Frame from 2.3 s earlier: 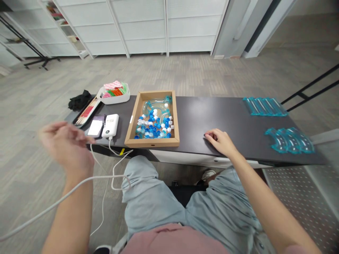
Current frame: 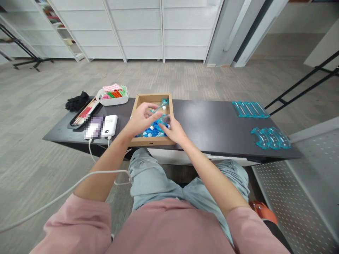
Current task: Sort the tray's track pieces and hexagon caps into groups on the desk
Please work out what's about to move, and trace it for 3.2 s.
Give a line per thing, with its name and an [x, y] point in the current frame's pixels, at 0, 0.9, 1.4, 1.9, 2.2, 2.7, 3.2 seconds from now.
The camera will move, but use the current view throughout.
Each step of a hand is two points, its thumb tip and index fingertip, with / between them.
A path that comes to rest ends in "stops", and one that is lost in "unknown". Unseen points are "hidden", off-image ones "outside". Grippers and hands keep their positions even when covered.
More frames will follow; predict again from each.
curved clear teal track piece: [158, 113] [238, 136] [250, 135] stops
curved clear teal track piece: [156, 116] [156, 116] [156, 116] [156, 116] [156, 116] [156, 116] [150, 113]
right hand: [159, 125]/[162, 121] [235, 140]/[237, 139] [246, 143]/[247, 138] [237, 141]/[238, 134] [187, 130]/[184, 127] [157, 129]/[157, 126] [156, 121]/[155, 119]

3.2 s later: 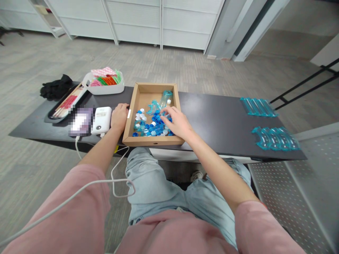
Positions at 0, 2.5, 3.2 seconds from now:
curved clear teal track piece: [156, 107] [254, 135] [254, 135]
right hand: [162, 117]/[160, 114] [234, 141]/[235, 134] [151, 124]/[156, 119]

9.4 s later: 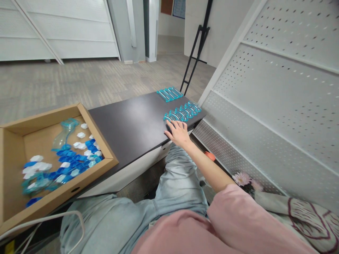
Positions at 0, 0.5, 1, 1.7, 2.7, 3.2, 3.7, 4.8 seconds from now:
wavy clear teal track piece: [65, 134] [65, 134] [65, 134] [51, 123] [132, 104] stops
wavy clear teal track piece: hidden hidden [81, 169] [81, 169] [81, 169] [81, 169] [79, 172] [143, 100]
right hand: [165, 131]/[167, 121] [149, 135]/[149, 122] [59, 155]/[62, 144] [58, 116]/[70, 119] [135, 112]/[137, 109] [97, 139]/[98, 136] [84, 167]/[84, 164] [145, 103]/[145, 102]

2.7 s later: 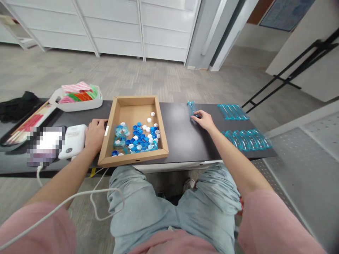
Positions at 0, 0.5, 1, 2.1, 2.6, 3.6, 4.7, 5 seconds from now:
wavy clear teal track piece: [145, 148] [145, 148] [141, 148] [201, 109] [200, 109] [202, 112] stops
right hand: [191, 117]/[193, 116] [163, 130]/[163, 128] [145, 147]/[147, 144] [202, 111]/[202, 111] [203, 111]/[202, 111] [202, 116]/[203, 108] [194, 123]/[193, 115] [190, 125]/[190, 118]

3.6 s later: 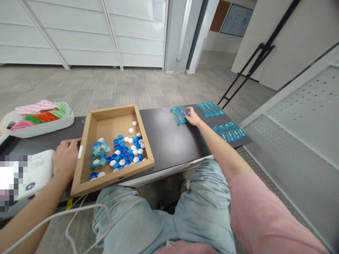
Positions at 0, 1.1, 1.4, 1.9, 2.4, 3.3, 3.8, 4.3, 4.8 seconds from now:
wavy clear teal track piece: [176, 116] [175, 117] [172, 118] [176, 126] [175, 129] [177, 140] [171, 128] [169, 130] [169, 136]
right hand: [185, 117]/[184, 109] [177, 125]/[176, 118] [174, 127]/[173, 121] [178, 122]/[178, 122] [172, 125]/[175, 118] [176, 134]/[172, 130] [173, 129]/[173, 125] [173, 141]/[173, 139] [182, 140]/[175, 136]

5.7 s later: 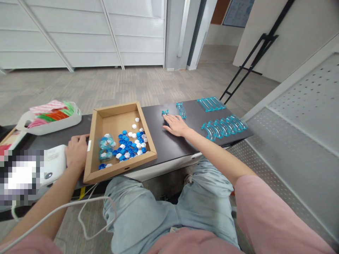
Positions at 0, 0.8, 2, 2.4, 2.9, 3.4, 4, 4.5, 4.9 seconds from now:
wavy clear teal track piece: [166, 116] [178, 110] [175, 120] [168, 130] [168, 130] [163, 128] [167, 129] [171, 124] [172, 123]
wavy clear teal track piece: [181, 110] [181, 110] [181, 118] stops
right hand: [163, 126]/[162, 117] [179, 117]/[180, 109] [183, 129]/[175, 121] [180, 134]/[173, 129] [160, 139]/[164, 126] [161, 139]/[157, 124] [168, 140]/[167, 131] [171, 132]/[171, 125] [173, 131]/[171, 122]

